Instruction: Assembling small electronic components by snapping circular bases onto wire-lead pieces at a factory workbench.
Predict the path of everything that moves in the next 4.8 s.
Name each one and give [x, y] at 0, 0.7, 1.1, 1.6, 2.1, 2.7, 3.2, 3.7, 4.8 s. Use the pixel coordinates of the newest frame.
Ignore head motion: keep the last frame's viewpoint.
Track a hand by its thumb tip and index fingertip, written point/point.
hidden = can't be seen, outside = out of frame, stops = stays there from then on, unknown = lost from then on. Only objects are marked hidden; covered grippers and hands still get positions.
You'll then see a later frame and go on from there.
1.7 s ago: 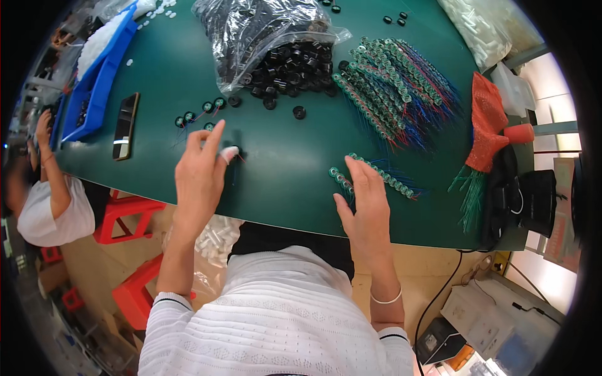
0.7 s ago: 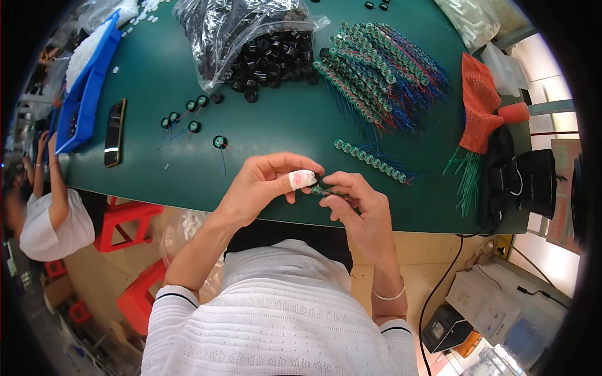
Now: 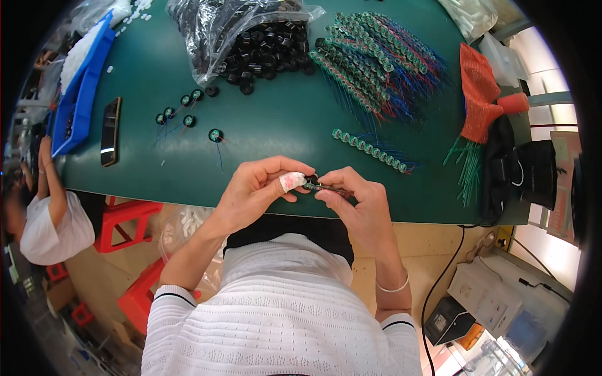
short strip of wired green circuit boards: [325, 187] [292, 183] [311, 184] [314, 185] [326, 179] [328, 180] [325, 180] [323, 177] [309, 180]
black round cap: [309, 181] [250, 167] [203, 144] stops
black round cap: [212, 91] [212, 91] [212, 91] [220, 95] [309, 171] [313, 167] [314, 168] [311, 174] hidden
left hand: [298, 179]/[309, 172] [253, 168]/[257, 154] [194, 129]/[194, 112] [225, 109]/[225, 92] [295, 172]/[310, 158] [300, 173]/[308, 158] [299, 172]/[310, 156] [306, 185]/[311, 163] [244, 97]/[240, 88]
right hand: [323, 193]/[325, 184] [288, 189]/[294, 183] [302, 189]/[308, 183] [310, 191]/[310, 179] [324, 183]/[324, 174] [324, 185]/[332, 178] [324, 185]/[332, 180] [322, 183]/[329, 178] [308, 186]/[313, 180]

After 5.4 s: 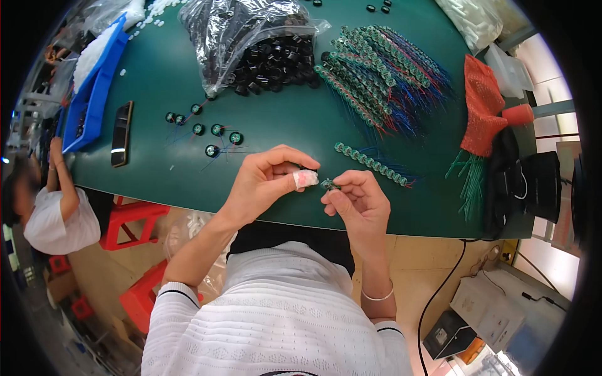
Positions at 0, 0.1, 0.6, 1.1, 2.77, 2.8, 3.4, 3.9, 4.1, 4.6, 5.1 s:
short strip of wired green circuit boards: [329, 185] [328, 188] [324, 187] [321, 188] hidden hidden [336, 182] [329, 191] [322, 191] [320, 185] [317, 188]
black round cap: [309, 173] [318, 171] [319, 178] [317, 179] hidden hidden [198, 160] stops
left hand: [306, 177]/[312, 163] [306, 172]/[316, 159] [305, 177]/[318, 166] [301, 180]/[315, 167] [243, 102]/[240, 91] [253, 99]/[249, 90] [307, 182]/[318, 172] [304, 178]/[316, 167] [308, 181]/[319, 169] [302, 182]/[315, 171] [301, 184]/[315, 172]
right hand: [334, 191]/[336, 183] [332, 193]/[335, 186] [326, 192]/[331, 186] [323, 193]/[329, 188] [323, 184]/[324, 183] [328, 186]/[329, 185] [336, 185]/[339, 183] [337, 192]/[339, 191] [328, 192]/[331, 193] [324, 187]/[330, 189] [322, 191]/[330, 193]

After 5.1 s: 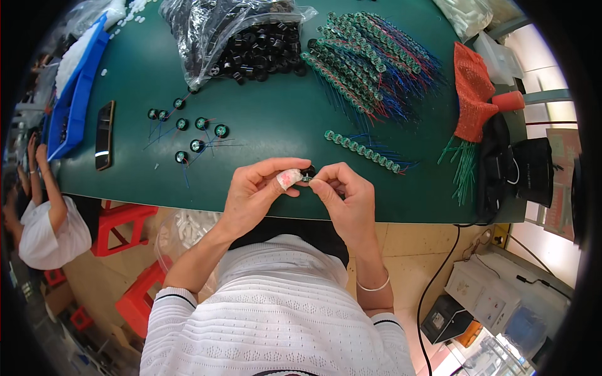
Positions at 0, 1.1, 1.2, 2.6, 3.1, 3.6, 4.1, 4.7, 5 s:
long strip of wired green circuit boards: [363, 150] [363, 150] [363, 150] [351, 147] [345, 159] [342, 163] [339, 188] [335, 185] [333, 183]
black round cap: [308, 172] [306, 171] [306, 171] [222, 162] [219, 169] stops
black round cap: hidden hidden hidden hidden [239, 77] [290, 149] [309, 162] stops
left hand: [291, 175]/[304, 162] [290, 176]/[301, 160] [290, 177]/[301, 160] [215, 168]/[216, 152] [247, 84]/[237, 70] [284, 154]/[292, 134] [297, 168]/[307, 151] stops
right hand: [313, 181]/[321, 183] [314, 179]/[322, 181] [314, 179]/[322, 180] [340, 151]/[345, 137] [334, 158]/[339, 146] [331, 168]/[337, 151] [322, 188]/[327, 176] [319, 184]/[327, 179] [317, 183]/[327, 176]

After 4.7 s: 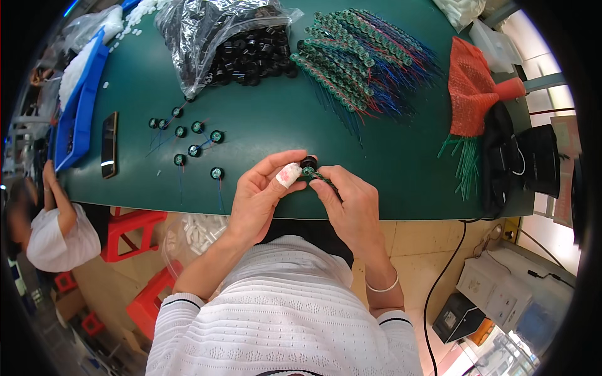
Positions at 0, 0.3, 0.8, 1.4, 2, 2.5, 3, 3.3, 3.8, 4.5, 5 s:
long strip of wired green circuit boards: [328, 182] [327, 181] [323, 181] [319, 179] [310, 176] [324, 173] [323, 169] [322, 169] [325, 168] [328, 172] [319, 175]
black round cap: [309, 164] [307, 162] [308, 167] [304, 172] [209, 148] [169, 154] hidden hidden hidden hidden hidden
left hand: [292, 170]/[301, 152] [292, 172]/[299, 154] [289, 173]/[297, 158] [296, 182]/[298, 159] [205, 153]/[201, 138] [168, 115]/[167, 104] [200, 102]/[186, 92] [220, 144]/[199, 109] [212, 129]/[203, 111] [251, 72]/[216, 44] [261, 65]/[230, 37]
right hand: [313, 183]/[322, 177] [311, 182]/[321, 175] [314, 184]/[323, 176] [313, 184]/[321, 177] [303, 183]/[305, 168] [318, 174]/[317, 162] [321, 172]/[319, 162] [318, 172]/[318, 161] [322, 169]/[319, 160] [321, 173]/[319, 162] [312, 176]/[313, 164]

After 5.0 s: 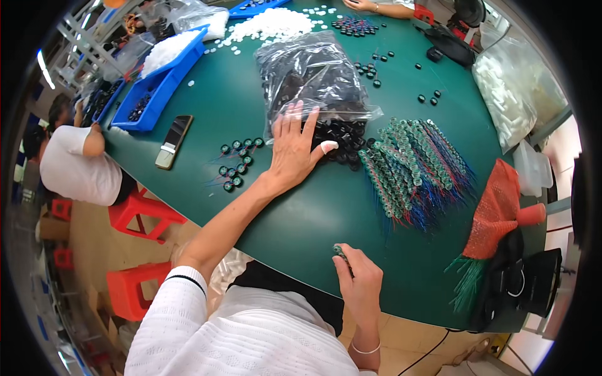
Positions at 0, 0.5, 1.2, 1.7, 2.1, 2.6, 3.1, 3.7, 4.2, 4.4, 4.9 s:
long strip of wired green circuit boards: [344, 258] hidden hidden hidden hidden [388, 220] [353, 245] [345, 245] [343, 245] [346, 242] [341, 237]
black round cap: hidden hidden hidden hidden [356, 187] [347, 211] [347, 222] [342, 226] [334, 239] [339, 238] [288, 198]
pile of wired circuit board strips: [414, 169] [421, 167] [436, 166] stops
left hand: [332, 145]/[317, 108] [355, 161]/[359, 126] [350, 189]/[356, 158] [355, 189]/[361, 168] [356, 197]/[359, 175] [346, 213]/[353, 199] [338, 215]/[350, 211] [333, 220]/[344, 215] [331, 234]/[345, 231] [333, 243]/[344, 231] [285, 200]/[292, 187]
right hand: [338, 257]/[343, 247] [367, 192]/[370, 187] [396, 189]/[398, 186] [372, 234]/[373, 221] [373, 234]/[374, 227] [388, 231]/[392, 218] [349, 252]/[358, 243] [347, 252]/[353, 245] [347, 252]/[356, 251] [348, 250]/[357, 250] [340, 248]/[345, 238]

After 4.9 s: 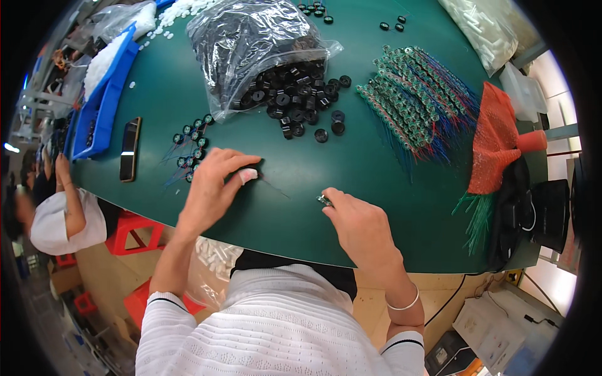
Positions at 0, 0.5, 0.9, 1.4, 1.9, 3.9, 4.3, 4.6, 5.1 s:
long strip of wired green circuit boards: [325, 200] [336, 205] [335, 199] [333, 199] [336, 198] [354, 186] [368, 207] [332, 211] [329, 208]
black round cap: [255, 172] [229, 171] stops
black round cap: hidden hidden hidden hidden [297, 114] [302, 172] [317, 207] [303, 186] [323, 195]
left hand: [251, 176]/[255, 160] [313, 144]/[303, 130] [298, 145]/[299, 136] [308, 145]/[303, 140] [311, 143]/[302, 127] [303, 174]/[313, 163] [319, 213]/[333, 201] [293, 190]/[308, 177] [309, 196]/[320, 183]
right hand: [327, 213]/[330, 201] [337, 210]/[337, 198] [335, 202]/[331, 189] [336, 202]/[332, 191] [338, 199]/[334, 189] [354, 190]/[348, 176] [365, 210]/[361, 196] [334, 218]/[336, 208] [332, 215]/[339, 209]

